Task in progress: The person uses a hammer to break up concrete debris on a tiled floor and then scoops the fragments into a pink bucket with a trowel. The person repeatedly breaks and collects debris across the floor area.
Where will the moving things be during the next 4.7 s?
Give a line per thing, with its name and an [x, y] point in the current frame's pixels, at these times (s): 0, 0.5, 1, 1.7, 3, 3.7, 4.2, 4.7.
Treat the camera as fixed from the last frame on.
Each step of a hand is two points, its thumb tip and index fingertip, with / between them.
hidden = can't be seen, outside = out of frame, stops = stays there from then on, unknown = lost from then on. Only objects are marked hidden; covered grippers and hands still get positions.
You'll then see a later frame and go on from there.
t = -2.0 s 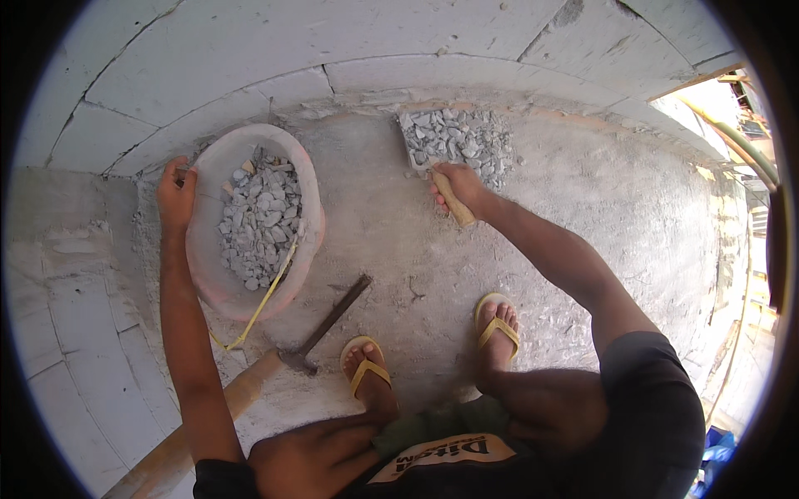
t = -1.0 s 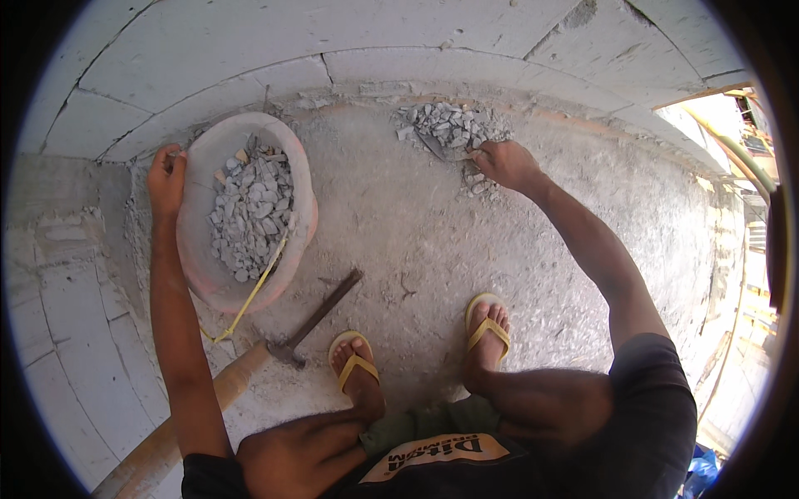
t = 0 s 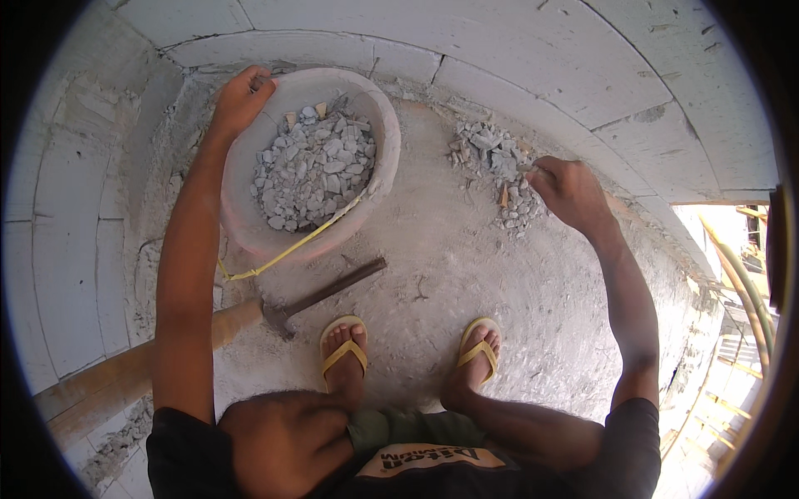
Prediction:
steel trowel with wooden handle: [517, 171] [340, 179] [510, 138] [504, 199] [524, 232] [526, 205] [529, 197] [408, 145]
left hand: [276, 82]/[269, 75] [283, 78]/[275, 73] [269, 78]/[264, 76] [256, 78]/[252, 80] [252, 77]/[248, 78] [259, 74]/[254, 79] [269, 73]/[265, 79] [274, 73]/[265, 83]
right hand: [534, 179]/[540, 177] [363, 163]/[361, 189] [537, 133]/[520, 151] [516, 199]/[507, 210] [540, 241]/[540, 234] [539, 210]/[543, 213] [545, 208]/[550, 205] [456, 161]/[460, 152]

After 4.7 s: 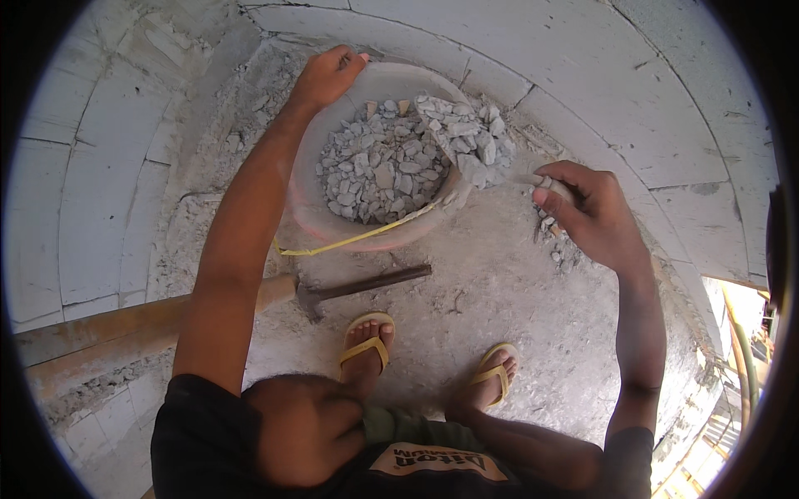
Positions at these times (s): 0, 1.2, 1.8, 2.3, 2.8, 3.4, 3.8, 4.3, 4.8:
steel trowel with wooden handle: [494, 166] [554, 228] [565, 228] [572, 181] [481, 176] [511, 203] [544, 257] [540, 247] [542, 255]
left hand: [366, 58]/[352, 65] [343, 53]/[337, 60] [356, 51]/[350, 59] [369, 53]/[356, 62] [369, 54]/[358, 60] [348, 56]/[340, 63] [342, 51]/[333, 60] [351, 55]/[336, 62] [360, 55]/[342, 62]
right hand: [538, 194]/[540, 184] [565, 242]/[567, 241] [574, 236]/[576, 238] [598, 207]/[605, 196] [526, 177]/[500, 199] [521, 206]/[509, 214] [553, 258]/[540, 267] [546, 250]/[536, 261] [558, 268]/[558, 267]

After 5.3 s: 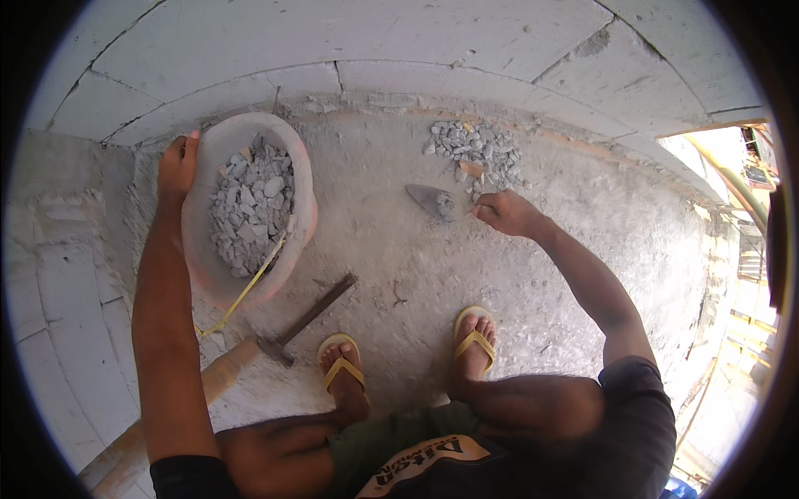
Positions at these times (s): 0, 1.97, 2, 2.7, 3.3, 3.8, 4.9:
steel trowel with wooden handle: [454, 210] [473, 168] [472, 167] [293, 205] [483, 173] [513, 197] [491, 150]
right hand: [477, 214]/[479, 212] [480, 180]/[489, 177] [480, 182]/[490, 179] [334, 211]/[341, 194] [512, 195]/[515, 184] [533, 203]/[535, 197] [512, 155]/[520, 144]

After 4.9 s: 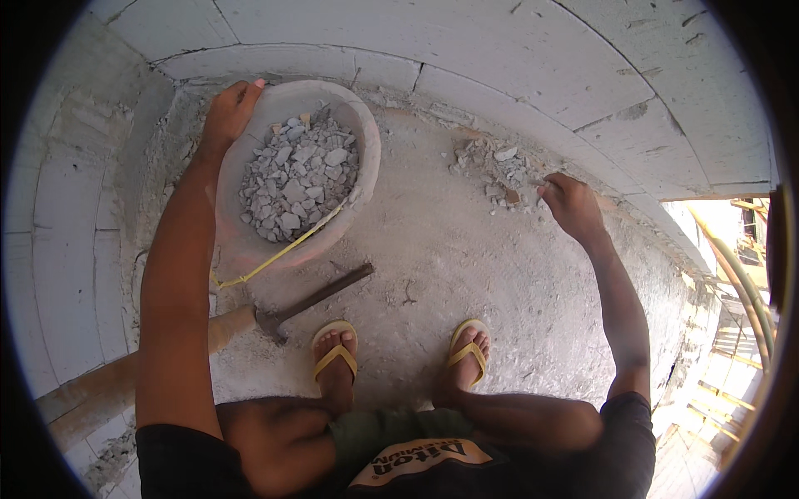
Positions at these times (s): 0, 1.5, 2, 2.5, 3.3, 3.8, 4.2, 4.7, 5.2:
steel trowel with wooden handle: [524, 181] [480, 196] [497, 249] [526, 201] [530, 193] [379, 138] [421, 102] [412, 213] [431, 181]
left hand: [261, 81]/[253, 93] [233, 87]/[229, 97] [232, 85]/[231, 97] [233, 88]/[229, 95] [258, 84]/[250, 97] [263, 85]/[253, 97] [255, 79]/[249, 91] [245, 84]/[239, 97] [244, 84]/[238, 99]
right hand: [542, 189]/[548, 182] [492, 199]/[483, 210] [515, 263]/[519, 255] [536, 209]/[541, 205] [547, 205]/[553, 196] [427, 150]/[434, 127] [460, 139]/[471, 121] [420, 212]/[415, 219] [444, 188]/[435, 195]

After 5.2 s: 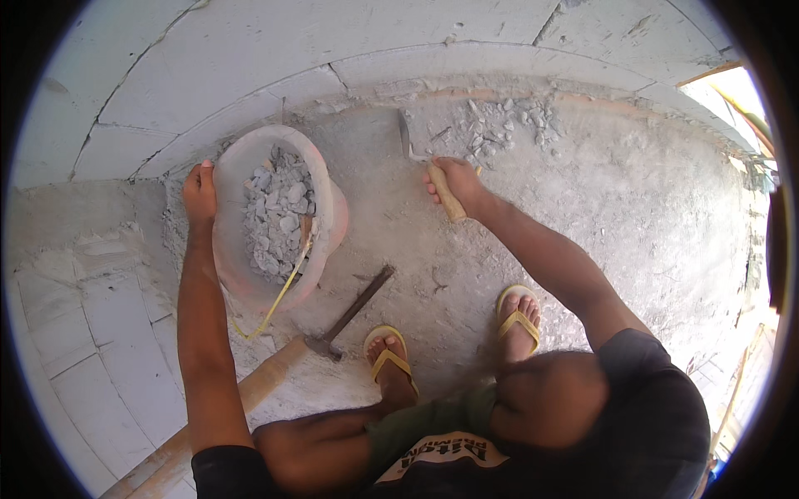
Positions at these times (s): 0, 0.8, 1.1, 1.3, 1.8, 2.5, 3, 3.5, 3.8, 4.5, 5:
steel trowel with wooden handle: [418, 158] [481, 202] [502, 179] [509, 149] [502, 131] [416, 134] [343, 187] [457, 166] [491, 151] [528, 155] [529, 135]
left hand: [205, 161]/[211, 172] [204, 163]/[207, 172] [207, 162]/[209, 174] [209, 162]/[211, 173] [214, 161]/[212, 174] [226, 153]/[221, 159] [217, 151]/[218, 162] [208, 159]/[210, 173] stops
right hand: [435, 160]/[430, 170] [508, 209]/[511, 199] [529, 188]/[531, 176] [534, 156]/[535, 145] [522, 141]/[524, 131] [457, 137]/[459, 114] [355, 167]/[366, 170] [466, 164]/[469, 175] [502, 152]/[500, 163] [552, 169]/[554, 158] [550, 139]/[550, 128]

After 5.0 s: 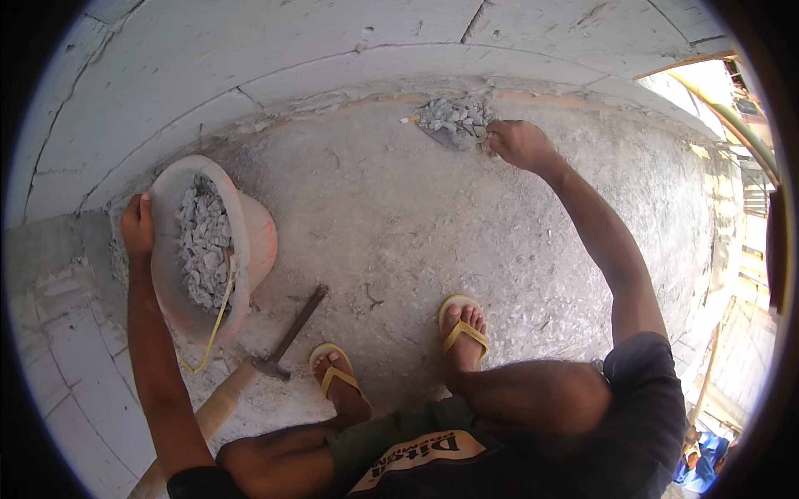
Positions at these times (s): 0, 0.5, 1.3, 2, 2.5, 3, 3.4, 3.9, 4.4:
steel trowel with wooden handle: [467, 138] [459, 134] [278, 183] [417, 173] [498, 157] [493, 129] [493, 139] [375, 145] [245, 258]
left hand: [144, 194]/[146, 197] [147, 192]/[148, 200] [160, 183]/[155, 184] [142, 188]/[149, 197] [136, 195]/[142, 197] [142, 197]/[144, 205] [146, 190]/[149, 195] [155, 183]/[155, 188] [141, 192]/[149, 198]
right hand: [490, 142]/[490, 130] [479, 147]/[482, 135] [323, 181]/[321, 148] [450, 188]/[455, 168] [526, 164]/[528, 155] [517, 135]/[520, 125] [518, 151]/[521, 139] [406, 146]/[409, 118] [287, 237]/[289, 222]

